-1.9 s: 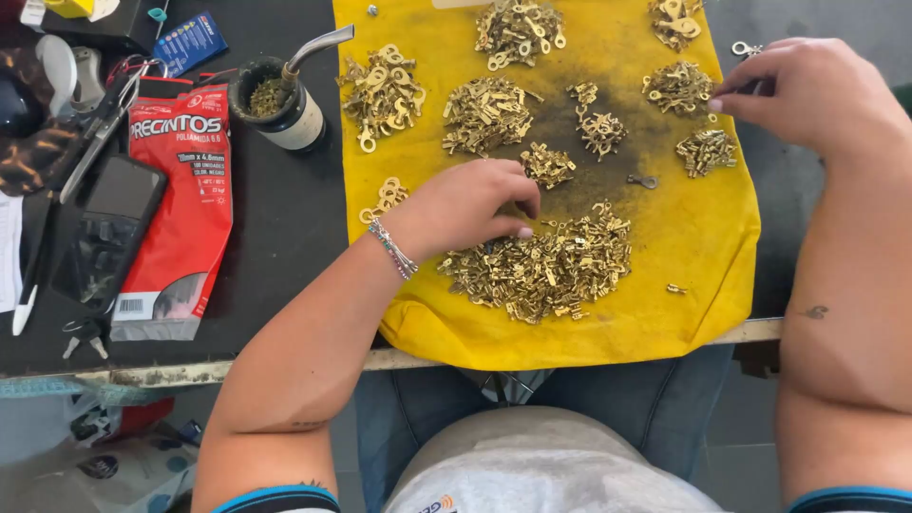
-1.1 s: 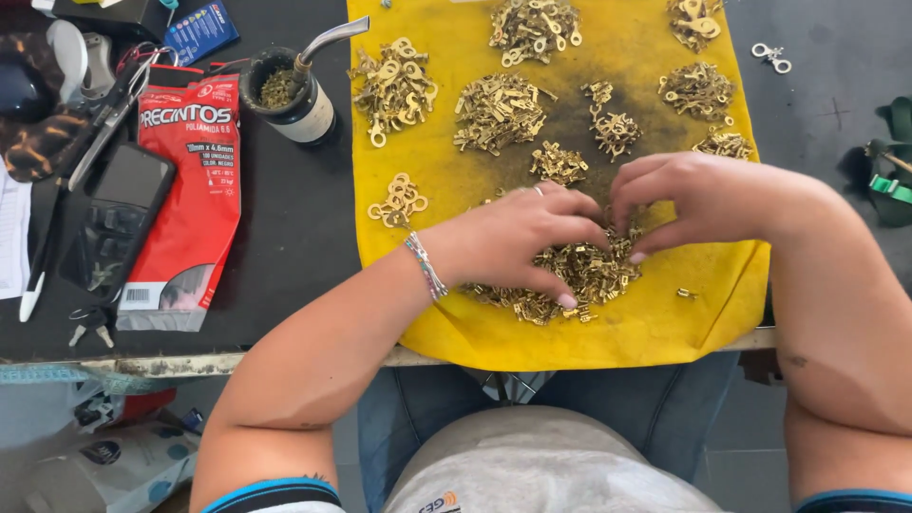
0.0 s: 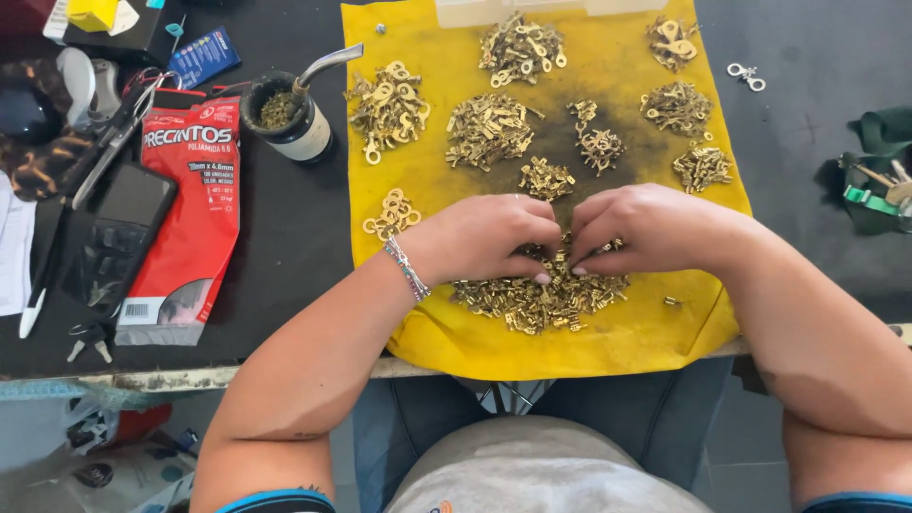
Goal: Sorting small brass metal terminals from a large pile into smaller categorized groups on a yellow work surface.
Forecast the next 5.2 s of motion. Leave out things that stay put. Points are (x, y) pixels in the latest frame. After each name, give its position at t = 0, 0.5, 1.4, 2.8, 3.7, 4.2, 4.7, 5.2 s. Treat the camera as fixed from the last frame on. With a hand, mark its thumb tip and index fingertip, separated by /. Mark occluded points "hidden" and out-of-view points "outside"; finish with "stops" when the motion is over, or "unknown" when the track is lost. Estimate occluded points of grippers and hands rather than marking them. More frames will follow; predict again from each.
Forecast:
left hand: (550, 282)/(546, 256) (583, 254)/(563, 255) (584, 250)/(567, 254) (545, 263)/(554, 239) (558, 223)/(566, 217) (552, 194)/(564, 173) (555, 199)/(571, 178) (551, 167)/(574, 170)
right hand: (582, 276)/(579, 269) (592, 239)/(577, 234) (592, 241)/(577, 230) (621, 212)/(607, 211) (618, 148)/(624, 139) (568, 233)/(568, 189) (571, 209)/(573, 200) (576, 216)/(567, 198)

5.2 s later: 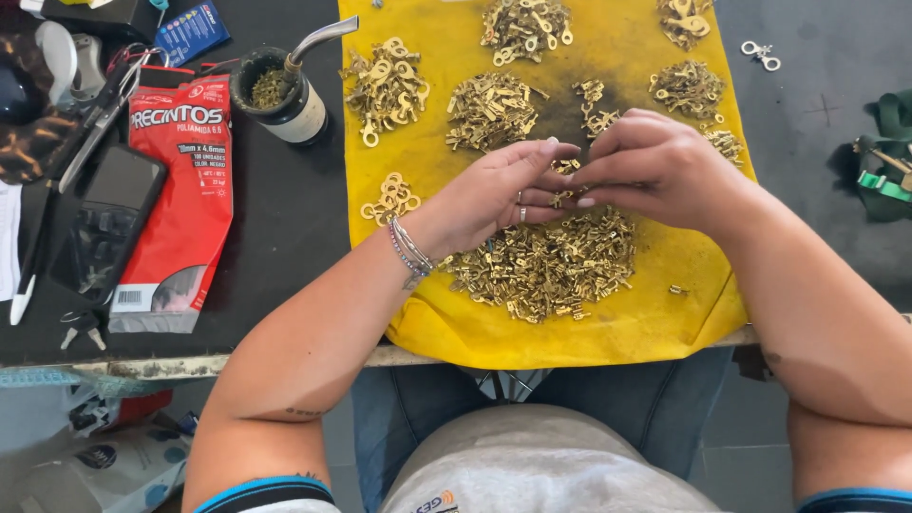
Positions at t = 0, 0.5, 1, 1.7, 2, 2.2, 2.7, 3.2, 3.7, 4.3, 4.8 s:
small brass terminal: (569, 180) (583, 152) (563, 155) hidden hidden hidden hidden hidden hidden hidden hidden
small brass terminal: (557, 201) (545, 193) (527, 160) (535, 175) (541, 180) (545, 183) (556, 198) (721, 119) hidden hidden hidden
left hand: (556, 152)/(580, 155) (555, 151)/(574, 167) (517, 112)/(541, 120) (524, 112)/(552, 123) (526, 109)/(555, 133) (530, 113)/(561, 135) (549, 123)/(578, 130) (560, 241)/(554, 229) (560, 218)/(550, 215) (551, 189)/(546, 183) (524, 251)/(535, 242)
right hand: (582, 204)/(573, 185) (597, 162)/(600, 147) (571, 158)/(573, 149) (573, 164)/(567, 146) (566, 171)/(568, 161) (569, 176)/(572, 170) (565, 191)/(570, 181) (733, 125)/(736, 118) (648, 170)/(639, 148) (568, 252)/(566, 235) (601, 247)/(591, 239)

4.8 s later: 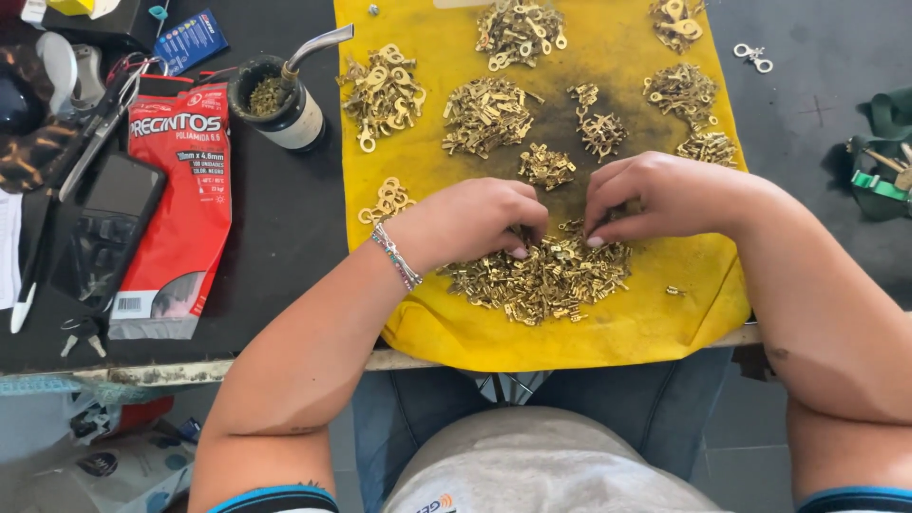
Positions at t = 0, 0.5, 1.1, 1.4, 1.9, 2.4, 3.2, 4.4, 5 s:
left hand: (521, 254)/(531, 245) (532, 239)/(535, 238) (550, 190)/(552, 178) (533, 231)/(537, 212) (539, 246)/(530, 230) (525, 221)/(520, 210) (491, 215)/(483, 207) (511, 250)/(515, 242) (510, 257)/(511, 247)
right hand: (596, 248)/(587, 241) (585, 237)/(575, 226) (565, 192)/(568, 178) (563, 171)/(569, 158) (561, 209)/(563, 194) (545, 239)/(547, 230) (562, 163)/(564, 151) (522, 250)/(528, 240) (561, 161)/(566, 149)

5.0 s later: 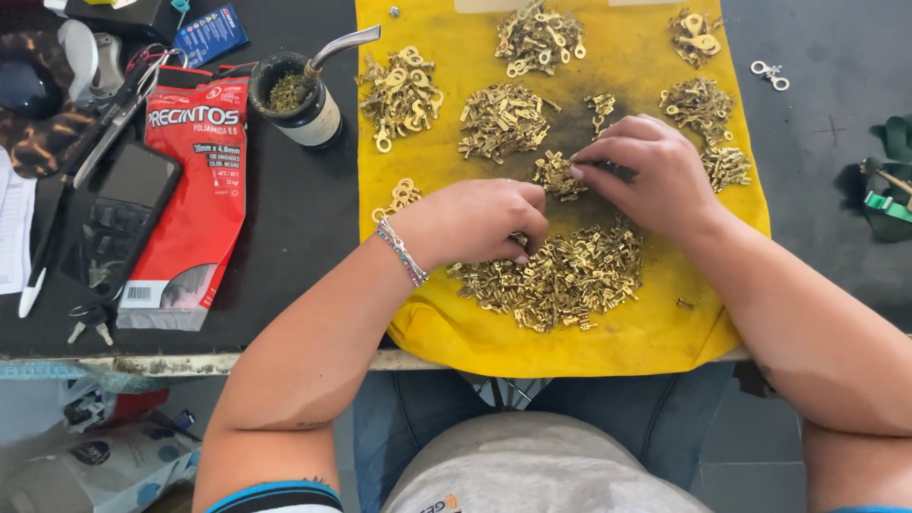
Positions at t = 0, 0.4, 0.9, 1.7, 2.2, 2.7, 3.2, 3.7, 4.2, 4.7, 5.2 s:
left hand: (521, 263)/(523, 253) (530, 253)/(530, 245) (562, 201)/(567, 174) (567, 226)/(574, 183) (520, 262)/(522, 252) (524, 261)/(520, 258) (541, 237)/(532, 227) (544, 213)/(536, 201) (539, 254)/(539, 228) (519, 223)/(537, 231) (528, 245)/(525, 254)
right hand: (576, 170)/(581, 158) (568, 193)/(570, 182) (564, 203)/(571, 195) (564, 204)/(566, 198) (579, 161)/(584, 140) (582, 161)/(587, 143) (555, 218)/(560, 199) (555, 215)/(561, 203) (580, 166)/(585, 152) (575, 258)/(568, 243) (593, 259)/(584, 247)

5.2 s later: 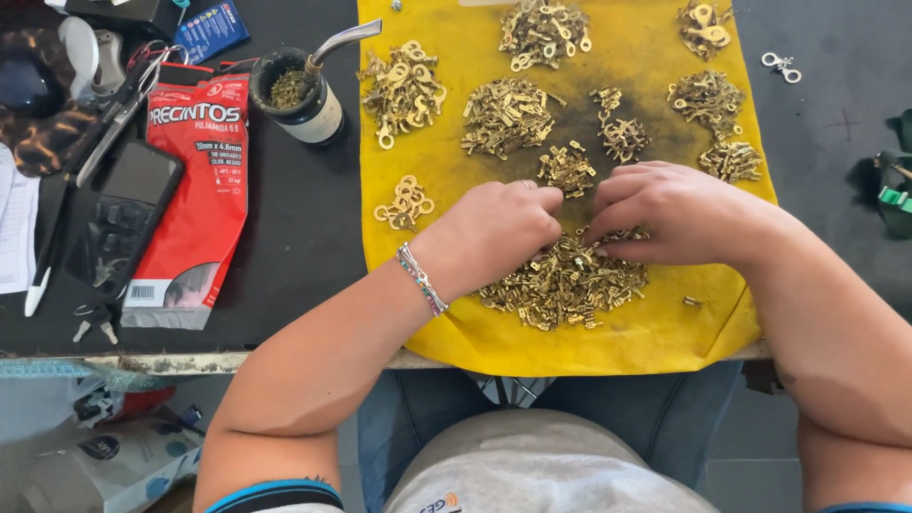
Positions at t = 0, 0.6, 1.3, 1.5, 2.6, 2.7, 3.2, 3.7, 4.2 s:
left hand: (532, 243)/(528, 252) (548, 238)/(551, 237) (552, 227)/(558, 226) (561, 228)/(563, 229) (540, 169)/(558, 140) (534, 165)/(551, 149) (537, 193)/(562, 144) (557, 262)/(558, 237) (551, 243)/(549, 237)
right hand: (597, 258)/(589, 245) (604, 241)/(600, 224) (608, 261)/(597, 242) (607, 257)/(597, 243) (590, 239)/(582, 227) (591, 217)/(590, 206) (597, 166)/(588, 142) (594, 259)/(583, 240) (580, 253)/(576, 239)

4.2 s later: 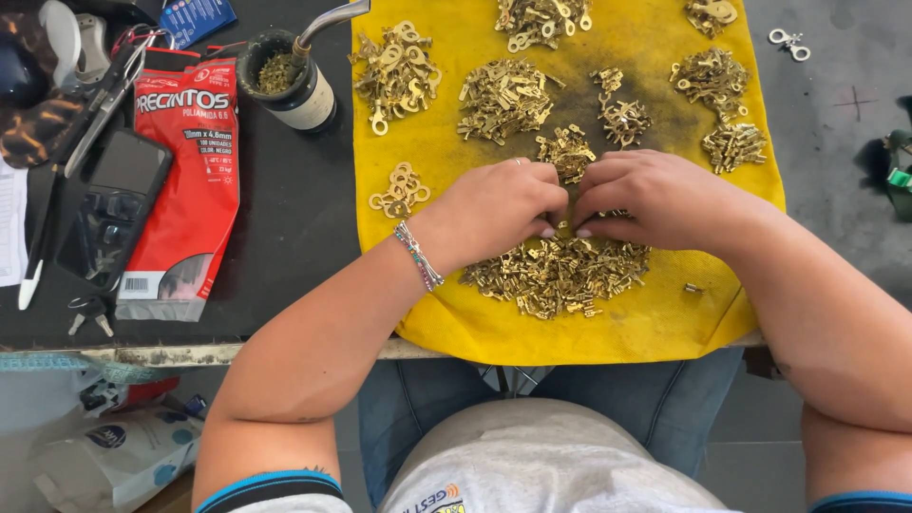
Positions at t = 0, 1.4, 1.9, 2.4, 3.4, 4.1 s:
left hand: (550, 230)/(548, 224) (489, 105)/(491, 74) (502, 97)/(517, 73) (514, 152)/(502, 153) stops
right hand: (580, 241)/(576, 226) (685, 67)/(686, 43) (614, 206)/(600, 196) (625, 157)/(619, 112) (628, 156)/(616, 125) (636, 98)/(597, 62)

